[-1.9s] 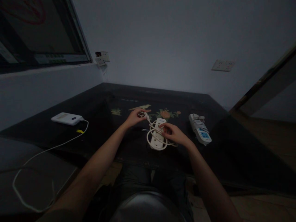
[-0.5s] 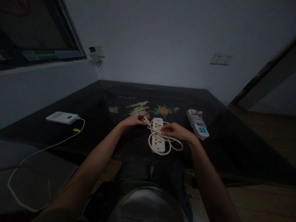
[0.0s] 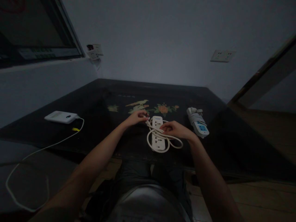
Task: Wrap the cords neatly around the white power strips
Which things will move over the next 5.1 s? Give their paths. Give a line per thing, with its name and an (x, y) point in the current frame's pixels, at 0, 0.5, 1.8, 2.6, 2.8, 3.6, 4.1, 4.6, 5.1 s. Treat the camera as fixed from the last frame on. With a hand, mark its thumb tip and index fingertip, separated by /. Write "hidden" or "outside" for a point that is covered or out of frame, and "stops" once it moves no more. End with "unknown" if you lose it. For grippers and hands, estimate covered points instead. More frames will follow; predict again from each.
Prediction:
white Philips power strip with cord: (158, 133) (156, 132) (157, 127) stops
left hand: (149, 120)/(148, 117) (151, 119)/(151, 121) (153, 126)/(155, 121) (153, 130)/(158, 115) (154, 131)/(156, 122) (158, 132)/(161, 130) (136, 141)/(136, 138) (137, 152)/(141, 150) (161, 172)/(167, 155)
right hand: (163, 135)/(160, 132) (158, 132)/(156, 128) (159, 124)/(157, 121) (160, 125)/(158, 120) (159, 125)/(157, 121) (159, 123)/(158, 121) (157, 127)/(156, 124) (175, 127)/(172, 126) (197, 157)/(193, 155)

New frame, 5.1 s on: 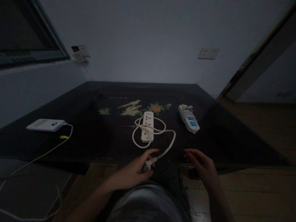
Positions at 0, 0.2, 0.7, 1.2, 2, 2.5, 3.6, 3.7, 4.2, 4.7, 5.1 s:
left hand: (154, 172)/(159, 154) (178, 189)/(182, 162) (207, 161)/(213, 155) (173, 129)/(177, 125) (163, 131)/(161, 132) (163, 127)/(162, 129) (163, 121)/(160, 121) (162, 120)/(159, 120) (153, 110)/(151, 111) (114, 93)/(113, 94) (108, 83)/(112, 84)
right hand: (188, 153)/(184, 151) (193, 153)/(191, 147) (200, 169)/(212, 166) (220, 158)/(224, 152) (224, 148)/(225, 143) (190, 126)/(187, 127) (164, 124)/(164, 126) (164, 124)/(164, 122) (165, 126)/(162, 126) (166, 128)/(164, 127) (164, 132)/(163, 129)

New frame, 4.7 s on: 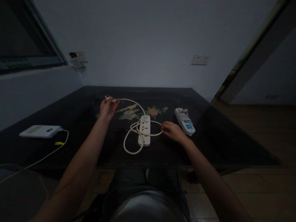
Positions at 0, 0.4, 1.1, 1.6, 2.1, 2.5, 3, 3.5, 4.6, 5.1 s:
white Philips power strip with cord: (145, 130) (144, 130) (144, 130) (145, 137) (140, 132) (139, 131) (144, 130) (147, 131) stops
left hand: (112, 98)/(111, 99) (106, 89)/(110, 90) (138, 91)/(145, 94) (162, 118)/(164, 112) (122, 138)/(127, 131) (100, 147)/(106, 141) (91, 127)/(90, 125) (106, 129)/(100, 129) (108, 134)/(113, 134) (109, 135)/(113, 136)
right hand: (163, 131)/(161, 131) (161, 135)/(160, 133) (158, 131)/(158, 129) (160, 127)/(158, 125) (146, 138)/(140, 132) (141, 148)/(138, 134) (147, 147)/(143, 133) (148, 147)/(146, 133) stops

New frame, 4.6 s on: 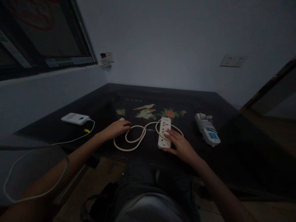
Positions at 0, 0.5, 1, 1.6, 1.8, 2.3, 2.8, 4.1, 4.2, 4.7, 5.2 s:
left hand: (127, 130)/(131, 130) (127, 131)/(131, 132) (126, 123)/(131, 123) (137, 77)/(136, 76) (138, 64)/(135, 60) (125, 74)/(128, 76) (125, 105)/(127, 109) (154, 128)/(153, 125) (155, 125)/(154, 123) (157, 121)/(156, 122) (161, 113)/(162, 114)
right hand: (165, 149)/(164, 135) (165, 149)/(164, 135) (165, 148)/(164, 135) (165, 148)/(164, 134) (165, 147)/(164, 134) (164, 147)/(163, 135) (167, 149)/(164, 135) (165, 147)/(172, 140) (164, 146)/(173, 137) (167, 143)/(173, 129) (170, 151)/(174, 134)

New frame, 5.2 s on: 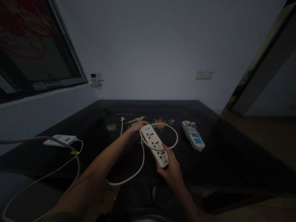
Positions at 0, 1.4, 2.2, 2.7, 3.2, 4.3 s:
white Philips power strip with cord: (154, 145) (172, 151) (168, 152) (166, 149) (165, 147) (178, 144)
left hand: (150, 124)/(151, 125) (130, 101)/(130, 102) (136, 112)/(138, 110) (139, 112)/(139, 111) (142, 110)/(141, 111) (149, 125)/(150, 120)
right hand: (159, 162)/(162, 144) (175, 166)/(180, 150) (172, 167)/(174, 152) (166, 158)/(172, 147) (170, 156)/(172, 147) (192, 162)/(185, 136)

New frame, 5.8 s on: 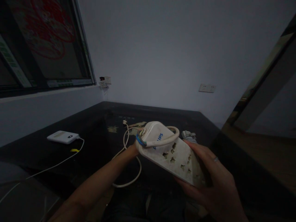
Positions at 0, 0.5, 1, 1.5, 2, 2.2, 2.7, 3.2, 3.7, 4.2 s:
white Philips power strip with cord: (171, 154) (170, 155) (165, 154) (163, 152) (162, 152) (162, 152) (156, 150) (151, 159) (144, 164) (142, 167)
right hand: (179, 171)/(182, 144) (176, 169)/(180, 140) (174, 171)/(167, 151) (171, 166)/(163, 149) (167, 167)/(163, 149) (166, 169)/(162, 151) (159, 168)/(158, 149) (161, 163)/(162, 162) (167, 161)/(169, 166) (169, 163)/(172, 171)

